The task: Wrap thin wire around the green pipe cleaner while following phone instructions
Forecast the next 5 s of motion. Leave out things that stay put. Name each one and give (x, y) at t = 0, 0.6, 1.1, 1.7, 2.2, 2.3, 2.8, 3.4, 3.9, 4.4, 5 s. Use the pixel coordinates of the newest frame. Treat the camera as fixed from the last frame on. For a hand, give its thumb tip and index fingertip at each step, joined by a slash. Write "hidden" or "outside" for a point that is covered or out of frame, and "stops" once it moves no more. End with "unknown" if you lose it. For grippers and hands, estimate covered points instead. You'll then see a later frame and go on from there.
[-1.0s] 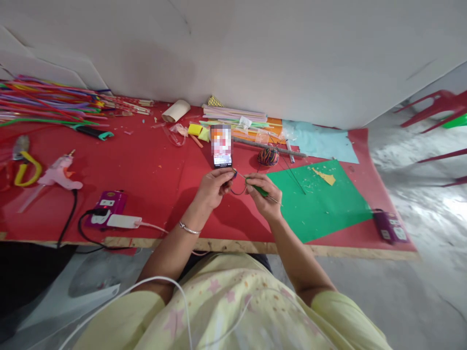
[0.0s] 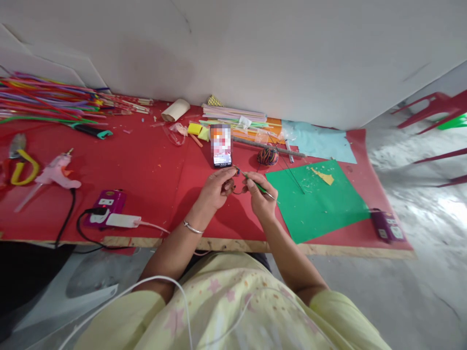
green-handled crochet hook: (261, 189) (261, 184) (263, 185) (263, 187) (265, 188) (265, 186) (258, 171) stops
right hand: (248, 183)/(247, 176) (250, 183)/(248, 177) (252, 184)/(250, 179) (251, 187)/(248, 182) (253, 187)/(251, 183) (252, 187)/(252, 183) (244, 171)/(243, 170) (244, 170)/(242, 170) (246, 169)/(244, 170) stops

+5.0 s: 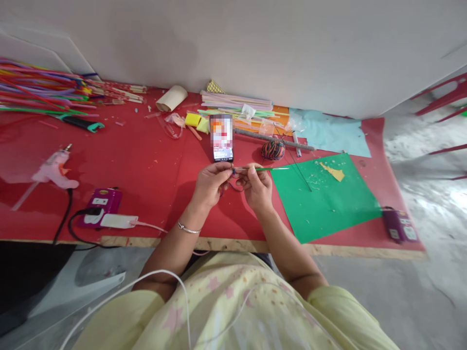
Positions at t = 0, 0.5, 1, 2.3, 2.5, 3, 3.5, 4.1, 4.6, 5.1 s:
green-handled crochet hook: (260, 169) (263, 176) (262, 180) (262, 184) (262, 187) (262, 191) (264, 191) (265, 187) stops
right hand: (251, 168)/(247, 168) (247, 174)/(246, 170) (245, 177)/(243, 173) (246, 181)/(240, 177) (245, 183)/(240, 178) (242, 185)/(238, 180) (244, 187)/(238, 182) (247, 188)/(241, 184) stops

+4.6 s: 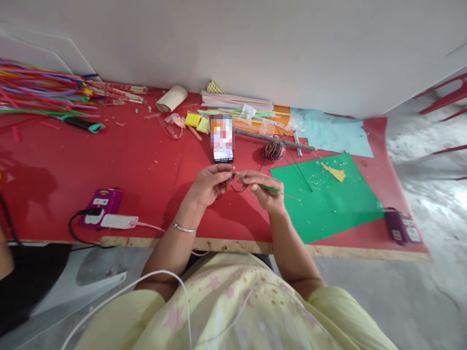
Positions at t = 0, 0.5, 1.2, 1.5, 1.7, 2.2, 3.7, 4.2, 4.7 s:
green-handled crochet hook: (268, 189) (267, 188) (263, 183) (263, 182) (263, 182) (260, 179) (219, 149) (238, 159) (240, 162)
dark strand of crocheted yarn: (232, 178) (232, 178) (234, 177) (235, 176) (236, 177) (236, 177) (216, 185) (222, 175) (224, 173)
left hand: (232, 174)/(231, 169) (233, 175)/(231, 169) (235, 174)/(233, 168) (236, 173)/(233, 170) (237, 174)/(234, 170) (239, 177)/(236, 172) (209, 149)/(200, 140) (223, 156)/(216, 146) (226, 158)/(219, 149)
right hand: (249, 187)/(243, 183) (247, 187)/(241, 184) (250, 181)/(244, 179) (249, 179)/(244, 176) (250, 177)/(244, 175) (255, 172)/(246, 173) (213, 140)/(211, 144) (231, 151)/(227, 155) (236, 154)/(231, 155)

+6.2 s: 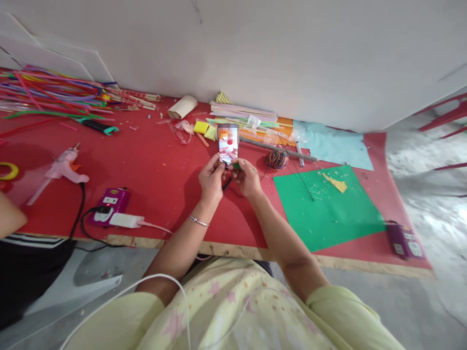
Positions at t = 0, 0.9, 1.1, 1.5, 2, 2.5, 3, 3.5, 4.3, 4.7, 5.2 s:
green-handled crochet hook: (239, 166) (245, 168) (247, 170) (245, 171) (247, 170) (251, 171) stops
left hand: (227, 161)/(220, 152) (230, 164)/(224, 152) (232, 165)/(227, 154) (232, 166)/(227, 156) (235, 167)/(228, 156) (238, 170)/(234, 159) stops
right hand: (239, 160)/(234, 161) (246, 160)/(239, 163) (248, 162)/(241, 164) (247, 164)/(241, 165) (248, 163)/(243, 164) (253, 159)/(246, 166) stops

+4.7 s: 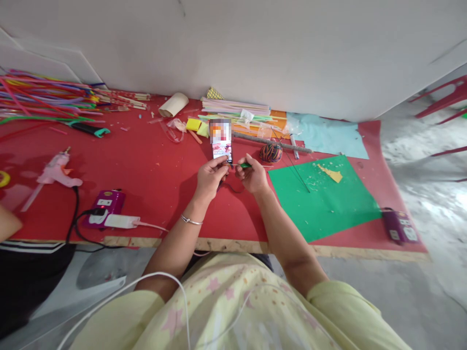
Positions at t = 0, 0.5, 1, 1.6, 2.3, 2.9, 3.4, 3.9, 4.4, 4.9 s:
green-handled crochet hook: (247, 165) (246, 165) (245, 167) (246, 171) (231, 166) (242, 168) (244, 169) (249, 170) (248, 175) (253, 182)
left hand: (230, 166)/(228, 156) (230, 167)/(228, 156) (231, 166)/(228, 155) (223, 161)/(217, 152) (221, 161)/(216, 152) (221, 162)/(221, 153) (224, 163)/(222, 154) (221, 164)/(222, 157) (222, 165)/(222, 156) (221, 172)/(226, 163)
right hand: (247, 153)/(241, 162) (247, 153)/(240, 163) (247, 152)/(240, 162) (234, 161)/(232, 160) (232, 162)/(231, 161) (233, 163)/(232, 160) (235, 164)/(234, 161) (238, 168)/(235, 164) (234, 172)/(230, 169) (237, 182)/(232, 176)

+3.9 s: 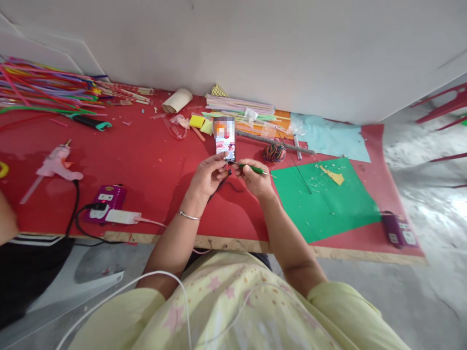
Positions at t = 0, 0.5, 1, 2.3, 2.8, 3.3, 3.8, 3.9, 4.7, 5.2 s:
green-handled crochet hook: (254, 169) (253, 174) (258, 181) (259, 177) (261, 172) (258, 175) (258, 176) (252, 182) (263, 168) (266, 168)
dark strand of crocheted yarn: (224, 179) (222, 180) (225, 180) (235, 180) (235, 175) (238, 175) (238, 174) (237, 173) (231, 182) (233, 182)
left hand: (226, 163)/(227, 155) (227, 163)/(227, 154) (226, 170)/(231, 162) (239, 174)/(241, 166) (241, 170)/(238, 157) (239, 167)/(233, 153) (238, 171)/(233, 154) (238, 169)/(232, 153) (242, 179)/(243, 164) (243, 180)/(243, 163)
right hand: (243, 167)/(240, 162) (239, 171)/(235, 168) (241, 181)/(236, 175) (252, 172)/(246, 173) (257, 167)/(252, 167) (251, 165)/(248, 165) (247, 168)/(245, 167) (241, 173)/(239, 170) (261, 161)/(250, 167) (261, 161)/(251, 169)

